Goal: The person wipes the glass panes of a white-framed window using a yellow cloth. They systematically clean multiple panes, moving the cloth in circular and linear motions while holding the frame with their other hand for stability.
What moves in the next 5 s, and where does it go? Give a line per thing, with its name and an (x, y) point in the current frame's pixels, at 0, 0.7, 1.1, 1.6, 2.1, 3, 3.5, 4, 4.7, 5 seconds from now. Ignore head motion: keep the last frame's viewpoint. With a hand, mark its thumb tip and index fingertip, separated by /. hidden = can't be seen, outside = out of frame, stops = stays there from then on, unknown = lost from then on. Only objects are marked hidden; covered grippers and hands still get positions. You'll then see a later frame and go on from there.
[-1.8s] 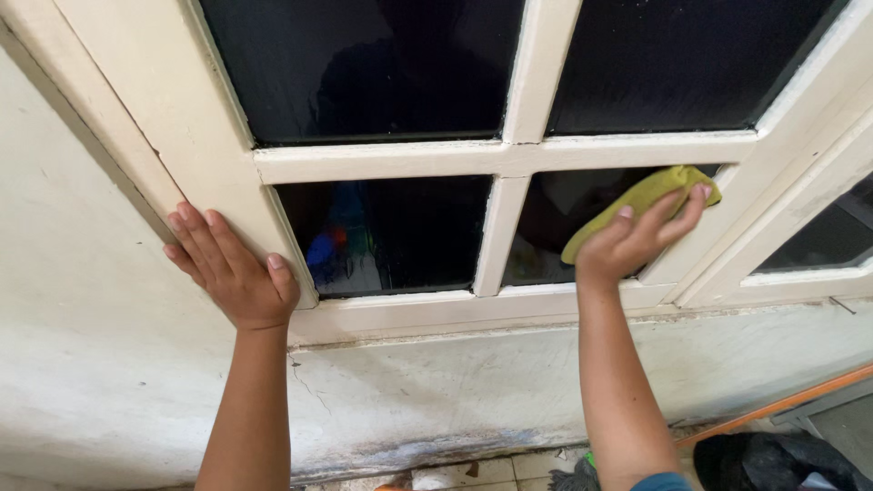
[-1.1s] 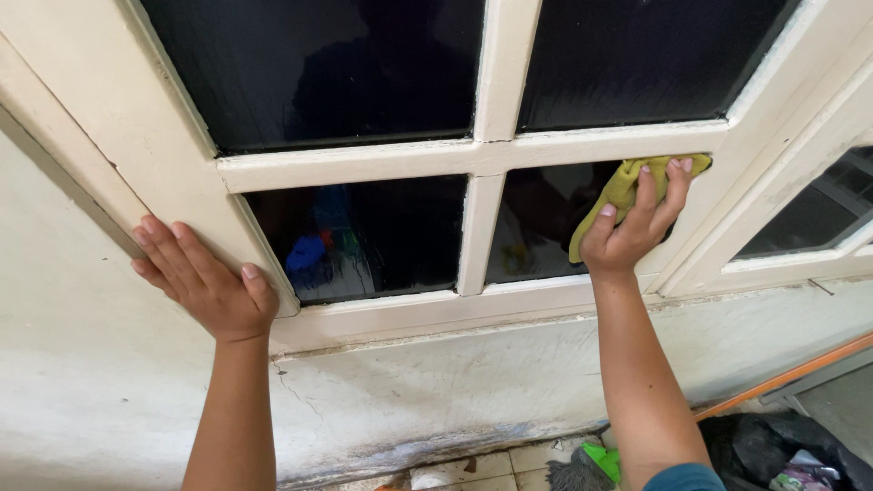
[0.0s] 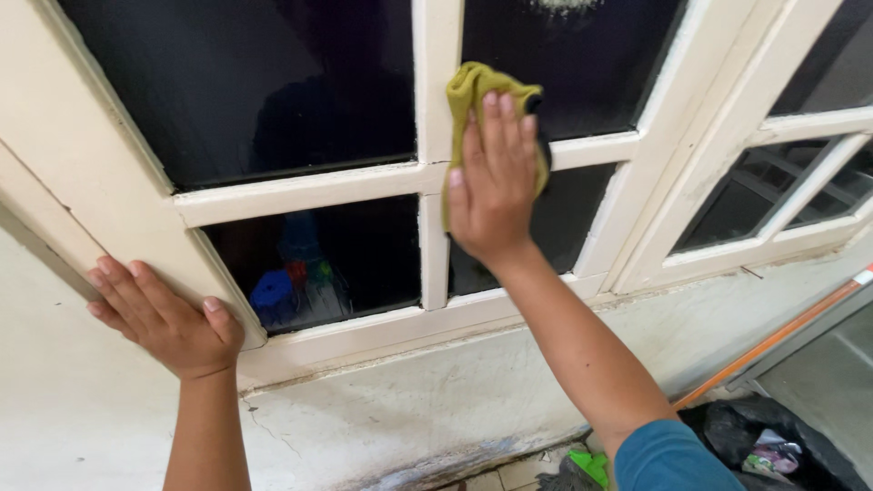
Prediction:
yellow cleaning cloth: (491, 130) (608, 99) (548, 80) (548, 58) outside (518, 64) (603, 78) (590, 94) (603, 151) (502, 176)
left hand: (199, 300)/(130, 263) (199, 298)/(131, 262) (193, 302)/(124, 270) (428, 201)/(418, 140) (418, 153)/(404, 84) (415, 123)/(401, 44) (422, 124)/(422, 51) (401, 123)/(396, 53) (399, 122)/(388, 52) (399, 122)/(388, 50)
right hand: (484, 159)/(505, 103) (565, 111)/(599, 52) (506, 95)/(534, 29) (497, 105)/(497, 21) (484, 28)/outside (468, 87)/(489, 9) (539, 102)/(568, 26) (536, 121)/(571, 55) (556, 183)/(591, 129) (469, 216)/(485, 159)

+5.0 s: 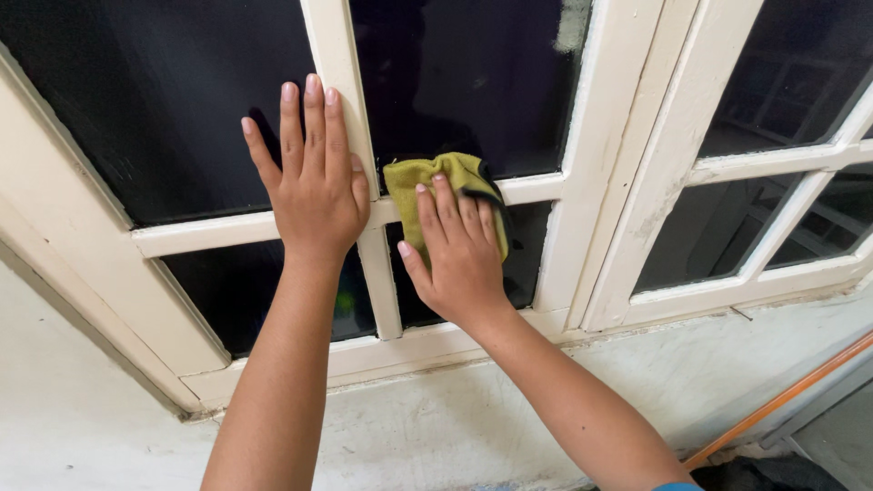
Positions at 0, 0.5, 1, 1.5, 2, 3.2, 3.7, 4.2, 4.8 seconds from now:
yellow cleaning cloth: (445, 202) (430, 203) (429, 204) (535, 178) (539, 60) (537, 21) outside outside outside
left hand: (339, 153)/(325, 91) (346, 156)/(332, 92) (346, 157)/(332, 96) (343, 154)/(329, 93) (347, 160)/(333, 97) (346, 169)/(343, 104) (351, 175)/(352, 108) (351, 173)/(352, 107) (338, 120)/(342, 71)
right hand: (411, 239)/(429, 187) (387, 237)/(402, 191) (398, 243)/(401, 189) (505, 199)/(527, 156) (496, 73)/(537, 7) (491, 7)/outside outside outside outside

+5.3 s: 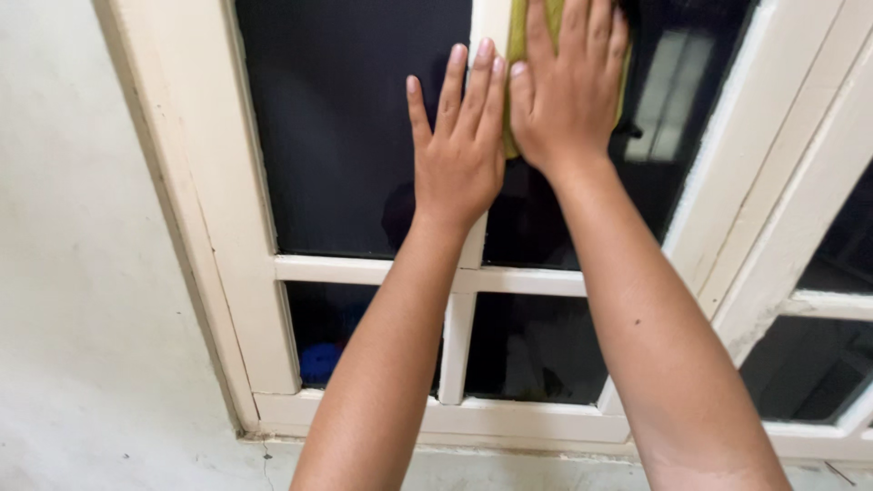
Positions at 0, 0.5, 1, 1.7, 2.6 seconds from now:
yellow cleaning cloth: (567, 68) (577, 47) (581, 23) outside outside
right hand: (522, 63)/outside (531, 41)/outside (535, 24)/outside outside outside

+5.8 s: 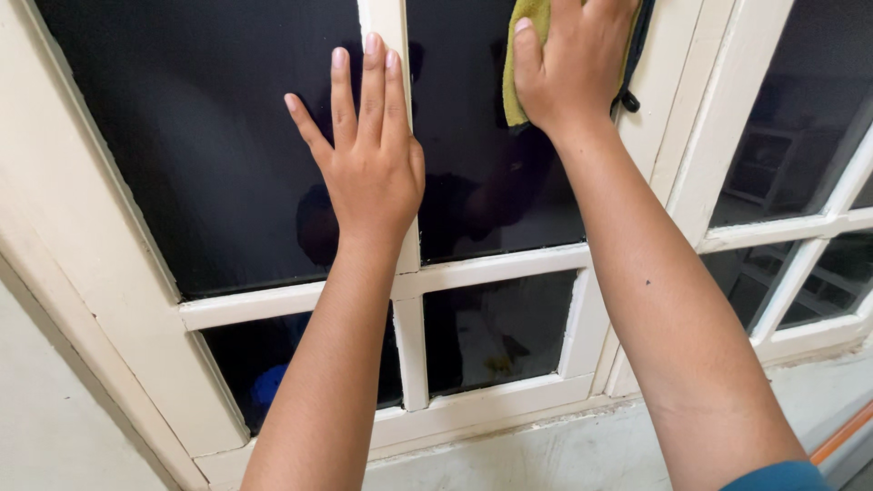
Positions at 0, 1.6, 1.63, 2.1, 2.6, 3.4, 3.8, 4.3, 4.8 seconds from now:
yellow cleaning cloth: (573, 44) hidden hidden hidden hidden (468, 119) (470, 123) (474, 182) (541, 180)
left hand: (388, 127)/(387, 57) (391, 131)/(396, 58) (391, 129)/(395, 57) (390, 129)/(390, 61) (390, 128)/(390, 61) (412, 109)/(391, 53) (417, 105)/(392, 54) (412, 105)/(390, 52) (370, 127)/(377, 56)

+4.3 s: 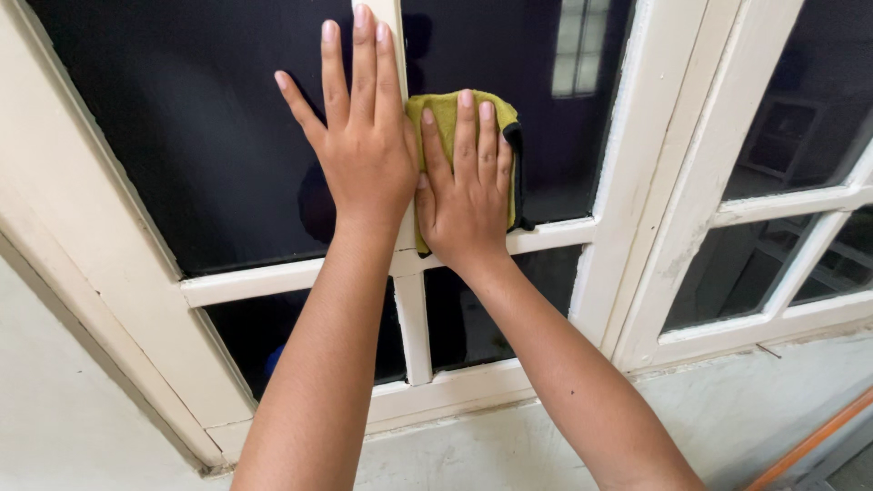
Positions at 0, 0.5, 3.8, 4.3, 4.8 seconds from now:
yellow cleaning cloth: (462, 164) (531, 163) hidden (450, 170) (454, 173)
left hand: (400, 85)/(377, 31) (359, 108)/(364, 35) (367, 198)/(374, 150) (378, 190)/(373, 147) (356, 194)/(368, 145)
right hand: (421, 171)/(430, 113) (488, 169)/(503, 113) unknown

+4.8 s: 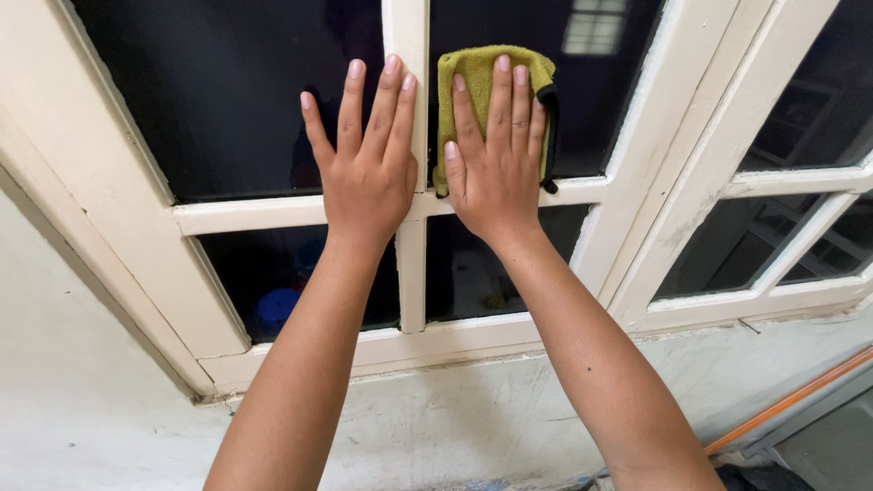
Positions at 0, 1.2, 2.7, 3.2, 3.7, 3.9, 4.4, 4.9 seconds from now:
yellow cleaning cloth: (494, 117) (584, 123) hidden hidden (456, 20) (485, 75) (522, 141) (600, 139)
left hand: (389, 130)/(409, 76) (383, 136)/(404, 84) (395, 139)/(408, 82) (398, 135)/(411, 84) (384, 122)/(389, 67) (375, 126)/(374, 66) (349, 139)/(352, 67) (339, 137)/(345, 71)
right hand: (454, 140)/(461, 79) (547, 143)/(566, 85) unknown

